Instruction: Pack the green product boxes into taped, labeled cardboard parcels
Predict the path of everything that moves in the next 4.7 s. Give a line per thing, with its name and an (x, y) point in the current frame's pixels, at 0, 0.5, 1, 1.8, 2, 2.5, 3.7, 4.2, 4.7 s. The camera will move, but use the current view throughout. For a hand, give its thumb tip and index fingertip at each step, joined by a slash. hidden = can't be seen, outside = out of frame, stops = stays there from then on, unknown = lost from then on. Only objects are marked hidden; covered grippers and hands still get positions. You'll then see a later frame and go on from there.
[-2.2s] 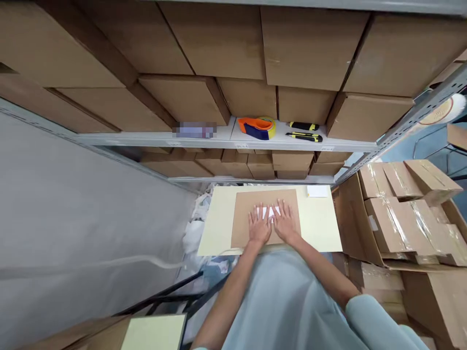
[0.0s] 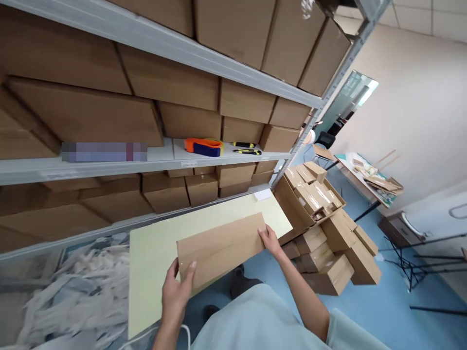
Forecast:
labeled brown cardboard parcel: (221, 249) (248, 265) (338, 296) (398, 332) (402, 336) (374, 317) (337, 291) stops
right hand: (259, 229)/(258, 226) (287, 263)/(288, 257) (377, 322)/(372, 308) outside outside (387, 302)/(390, 302) (338, 292)/(337, 288) (362, 310)/(357, 307) (383, 285)/(375, 278)

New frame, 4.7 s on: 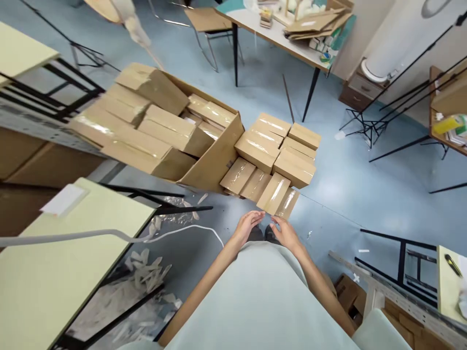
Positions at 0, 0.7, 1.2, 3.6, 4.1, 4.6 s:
left hand: (259, 214)/(257, 215) (216, 283)/(210, 293) unknown
right hand: (271, 225)/(267, 218) (213, 287)/(190, 286) outside unknown

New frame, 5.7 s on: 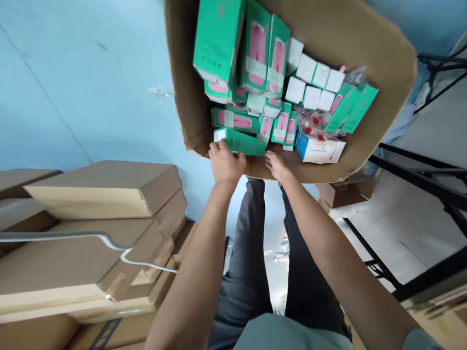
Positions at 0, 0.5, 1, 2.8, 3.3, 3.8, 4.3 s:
green product box with pink picture: (241, 142) (280, 196) outside outside outside outside outside
left hand: (238, 155)/(226, 140) (281, 238)/(273, 207) outside outside outside outside outside
right hand: (265, 153)/(265, 151) (305, 208)/(306, 203) unknown

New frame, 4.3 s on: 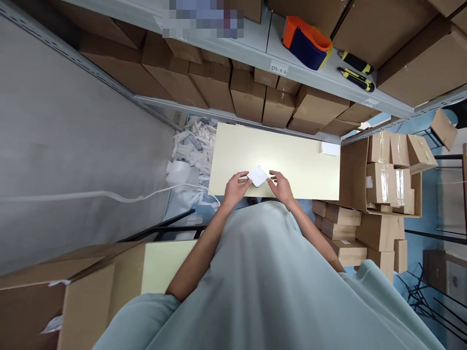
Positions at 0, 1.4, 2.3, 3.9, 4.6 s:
green product box with pink picture: (258, 176) (260, 178) (270, 182) (261, 211) (256, 213)
left hand: (252, 180)/(249, 174) (246, 181)/(246, 182) (257, 192)/(264, 185) (229, 216)/(249, 201) (227, 215)/(243, 203)
right hand: (268, 179)/(267, 172) (266, 172)/(270, 164) (287, 159)/(280, 162) (303, 201)/(294, 202) (275, 221)/(274, 209)

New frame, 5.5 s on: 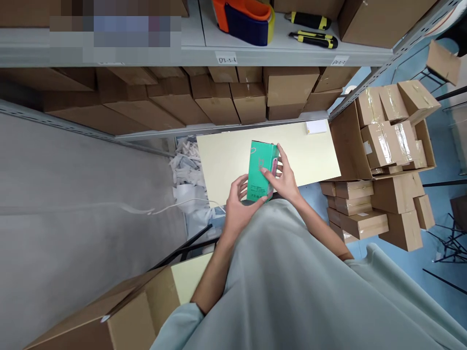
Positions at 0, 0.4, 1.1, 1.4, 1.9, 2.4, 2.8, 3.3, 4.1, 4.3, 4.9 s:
green product box with pink picture: (262, 171) (257, 173) (249, 175) (254, 174) (255, 175) (253, 174) (256, 179) (252, 176) (257, 172) (261, 174) (257, 177)
left hand: (264, 195)/(247, 176) (250, 197)/(242, 183) (250, 194)/(247, 181) (256, 198)/(249, 182) (255, 197)/(247, 183) (257, 196)/(239, 183) (253, 201)/(251, 185) (258, 197)/(239, 187) (264, 192)/(246, 185) (266, 194)/(248, 184) (261, 197)/(253, 185)

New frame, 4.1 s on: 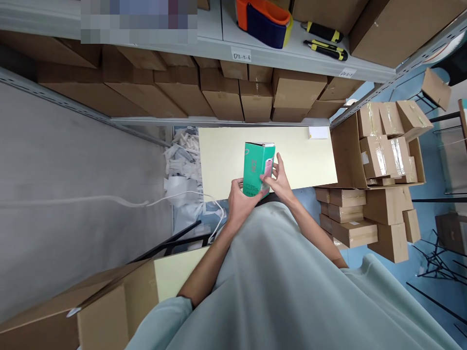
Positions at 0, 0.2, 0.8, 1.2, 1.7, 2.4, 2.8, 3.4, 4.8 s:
left hand: (264, 190)/(246, 181) (266, 192)/(249, 180) (261, 194)/(253, 182) (264, 194)/(249, 180) (262, 194)/(258, 182) (260, 194)/(258, 182) (264, 190)/(249, 182) (262, 194)/(261, 184) (264, 194)/(250, 178)
right hand: (258, 175)/(274, 151) (256, 173)/(276, 151) (259, 177)/(263, 153) (253, 177)/(273, 150) (261, 175)/(264, 155) (262, 174)/(267, 153) (256, 176)/(265, 153) (263, 178)/(264, 165) (267, 166)/(273, 144)

